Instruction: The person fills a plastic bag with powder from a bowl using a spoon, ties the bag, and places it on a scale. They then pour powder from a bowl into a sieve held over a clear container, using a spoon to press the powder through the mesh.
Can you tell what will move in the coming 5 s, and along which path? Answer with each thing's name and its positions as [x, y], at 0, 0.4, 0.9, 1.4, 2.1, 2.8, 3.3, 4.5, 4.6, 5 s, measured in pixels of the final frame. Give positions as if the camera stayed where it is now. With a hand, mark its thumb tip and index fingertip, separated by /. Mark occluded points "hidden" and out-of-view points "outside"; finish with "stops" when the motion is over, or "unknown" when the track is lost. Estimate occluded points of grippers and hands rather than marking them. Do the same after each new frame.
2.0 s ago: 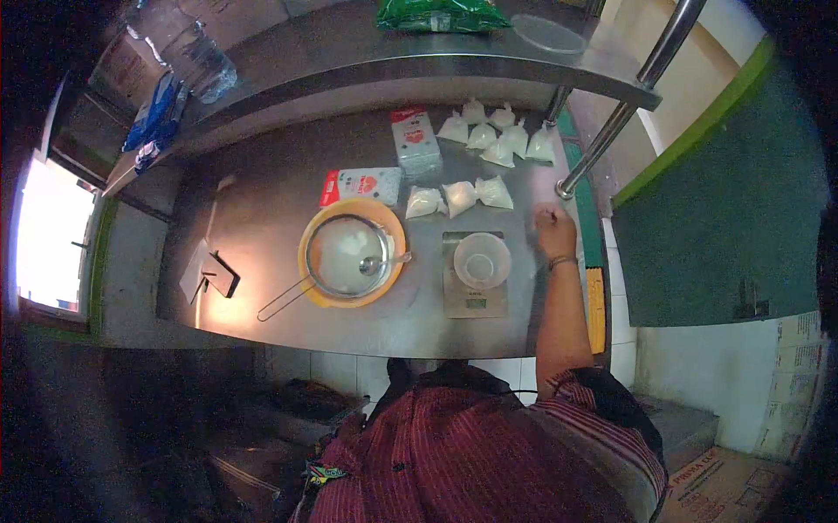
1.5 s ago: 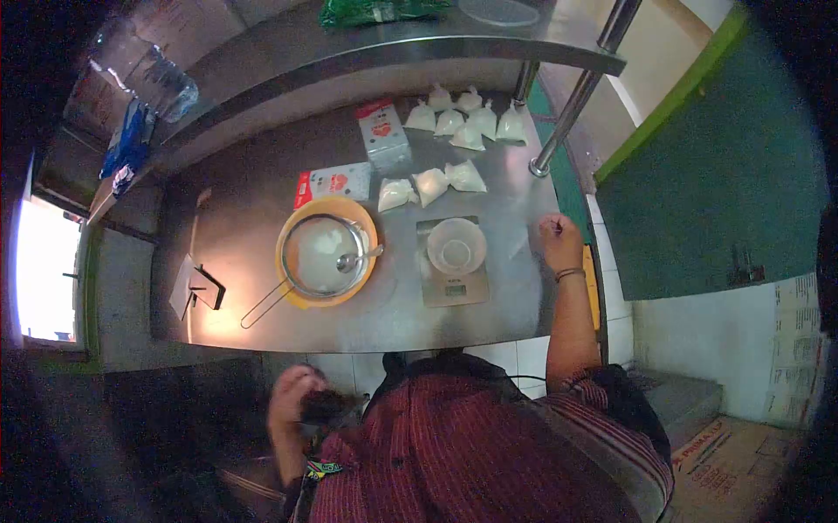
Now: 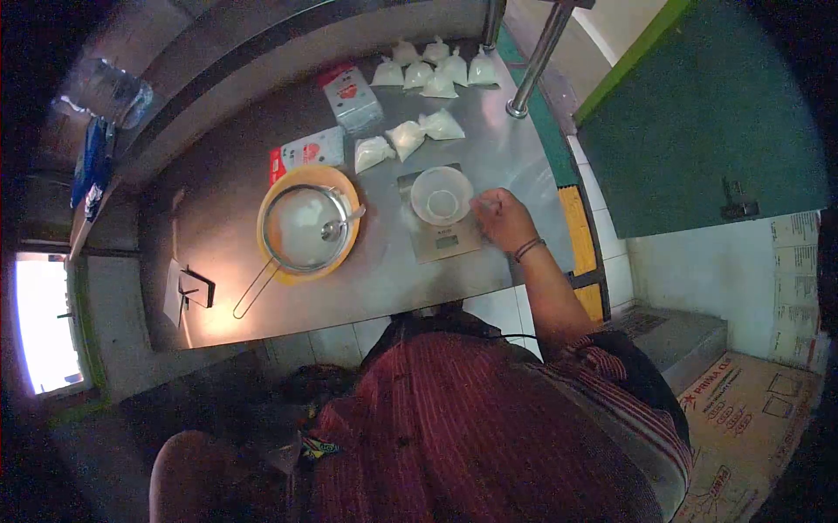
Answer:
clear round plastic container: [441, 196] [439, 194] [310, 185] [312, 187] [310, 192] [325, 201] [322, 198] [569, 225] [573, 222] [583, 206]
left hand: outside/[224, 512] [210, 365]/[227, 336] [299, 344]/[294, 327] [285, 340]/[280, 325] [289, 339]/[285, 325] [292, 340]/[286, 324] [290, 340]/[286, 327] [401, 208]/[417, 210] [393, 209]/[406, 212] [410, 221]/[421, 231]
right hand: [474, 204]/[482, 206] [456, 202]/[468, 206] [339, 185]/[345, 176] [336, 185]/[342, 177] [338, 191]/[339, 182] [341, 184]/[335, 171] [337, 177]/[330, 167] [571, 248]/[571, 246] [577, 243]/[576, 241] [585, 229]/[586, 226]

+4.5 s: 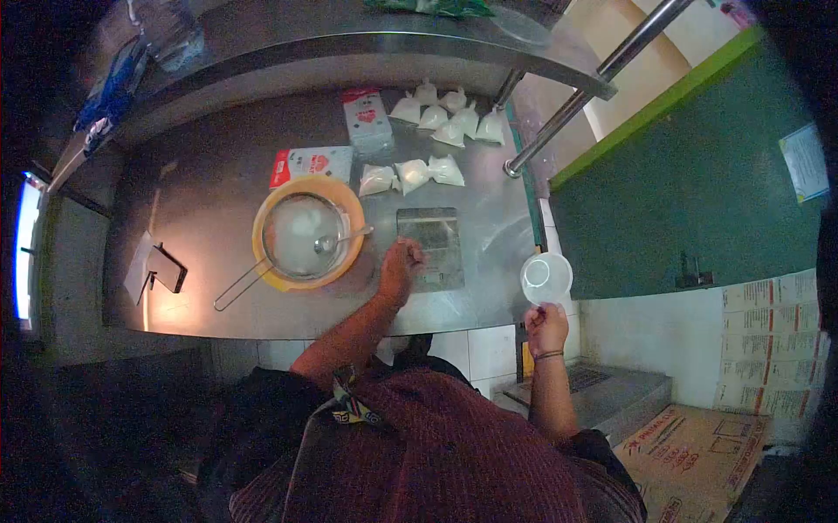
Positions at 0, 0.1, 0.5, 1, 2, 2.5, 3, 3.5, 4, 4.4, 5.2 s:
clear round plastic container: [546, 278] [551, 276] [562, 264] [560, 260] [570, 272] [573, 274] [573, 276] [573, 279] [549, 275] [516, 265] [492, 236]
left hand: [401, 238]/[414, 243] [396, 238]/[405, 243] [411, 252]/[415, 263] [437, 253]/[433, 257] [440, 234]/[437, 235] [421, 232]/[435, 246] [408, 206]/[419, 217] [420, 198]/[423, 198] [384, 286]/[384, 279] [402, 309]/[397, 301] [431, 291]/[430, 256]
right hand: [544, 298]/[544, 297] [550, 295]/[549, 293] [558, 284]/[559, 281] [559, 280]/[559, 270] [568, 291]/[569, 281] [571, 291]/[570, 283] [572, 293]/[572, 284] [570, 298]/[570, 288] [550, 294]/[547, 289] [519, 284]/[519, 285] [499, 251]/[497, 259]

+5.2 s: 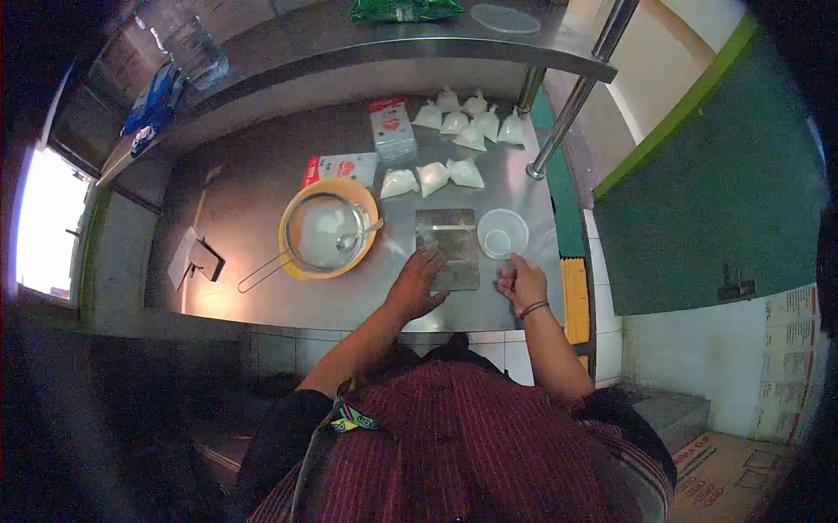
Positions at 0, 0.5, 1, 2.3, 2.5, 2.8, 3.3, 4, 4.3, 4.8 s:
clear round plastic container: [503, 234] [472, 224] [447, 229] stops
left hand: [444, 289]/[442, 254] [439, 292]/[428, 259] [425, 279]/[412, 261] [424, 278]/[414, 271] [422, 279]/[410, 270] [414, 306]/[405, 292] [387, 335]/[384, 323] [274, 267]/[267, 260] [270, 269]/[270, 263] [258, 276]/[266, 265]
right hand: [514, 251]/[513, 259] [493, 236]/[499, 227] [468, 280]/[482, 253] [455, 293]/[458, 285] [458, 285]/[466, 271] [473, 220]/[485, 217] [462, 223]/[479, 226] [379, 238]/[400, 216] [358, 231]/[374, 224] [355, 257]/[352, 240]

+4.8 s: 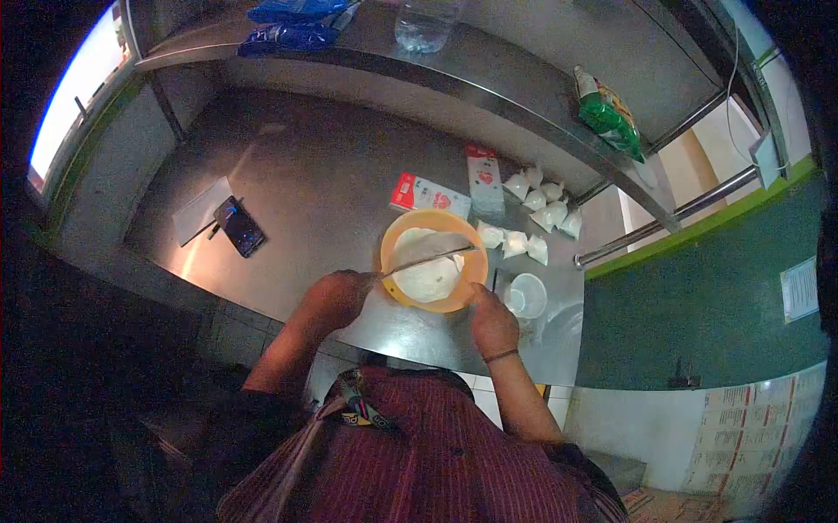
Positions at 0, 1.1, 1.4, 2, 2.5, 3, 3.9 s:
metal mesh sieve with wire handle: [432, 251] [453, 259] [451, 257] [448, 249] [444, 249] [425, 226] [415, 219]
metal spoon: [465, 278] [474, 276] [478, 278] [462, 275] [461, 271] [465, 274] [445, 284]
left hand: [363, 286]/[370, 275] [378, 291]/[392, 275] [383, 294]/[394, 281] [388, 291]/[397, 274] [387, 291]/[395, 276] [376, 283]/[382, 269] [365, 284]/[370, 272]
right hand: [479, 301]/[477, 285] [490, 304]/[486, 279] [491, 302]/[488, 281] [485, 308]/[483, 287] [485, 305]/[483, 284] [485, 289]/[481, 280] [458, 287]/[453, 281]

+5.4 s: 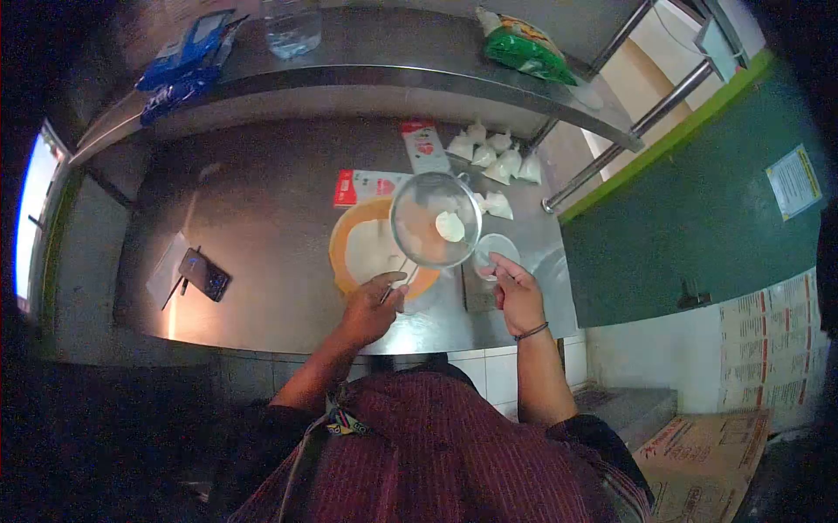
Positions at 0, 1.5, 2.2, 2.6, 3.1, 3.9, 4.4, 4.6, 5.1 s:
metal mesh sieve with wire handle: [436, 220] [500, 247] [496, 246] [494, 251] [497, 252] stops
metal spoon: [469, 245] [528, 259] [531, 255] [523, 266] [524, 264] [454, 251] [416, 243] [412, 264] [403, 261]
left hand: [401, 285]/[399, 275] [488, 313]/[481, 299] [488, 310]/[478, 299] [483, 316]/[476, 306] stops
right hand: [496, 268]/[489, 253] [551, 281]/[544, 264] [554, 272]/[548, 257] [545, 290]/[538, 274] [545, 287]/[538, 271] [478, 244]/[464, 234] [431, 249]/[426, 249] [423, 256]/[421, 254] [425, 246]/[417, 243]

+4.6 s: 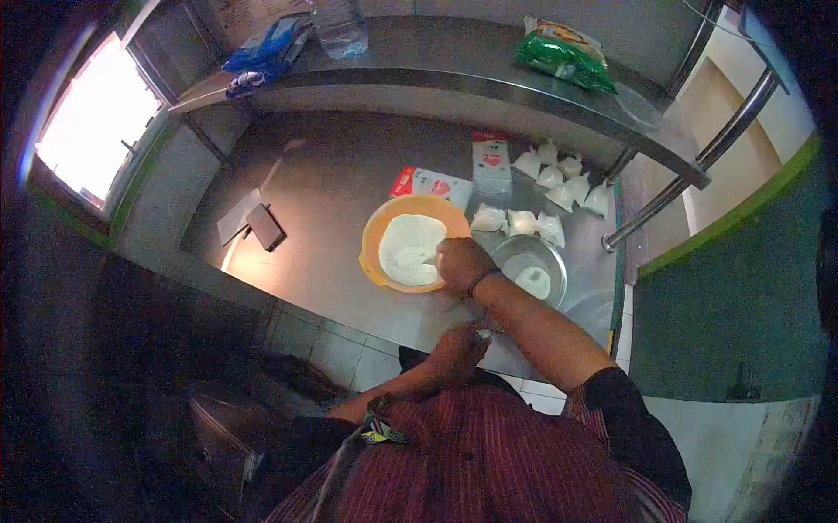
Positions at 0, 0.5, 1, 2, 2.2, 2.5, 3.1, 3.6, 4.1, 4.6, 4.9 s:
metal spoon: [432, 261] [424, 257] [437, 246] [540, 279] [551, 288] [550, 289] [546, 286] [550, 290] [544, 294] [549, 285] [545, 291]
right hand: [444, 257]/[445, 255] [448, 247]/[443, 244] [464, 245]/[460, 236] [576, 296]/[567, 285] [579, 305]/[572, 296] [566, 319]/[561, 302] [557, 324]/[560, 302] [558, 326]/[561, 307] [556, 331]/[558, 310] [563, 323]/[565, 302] [557, 328]/[558, 306]

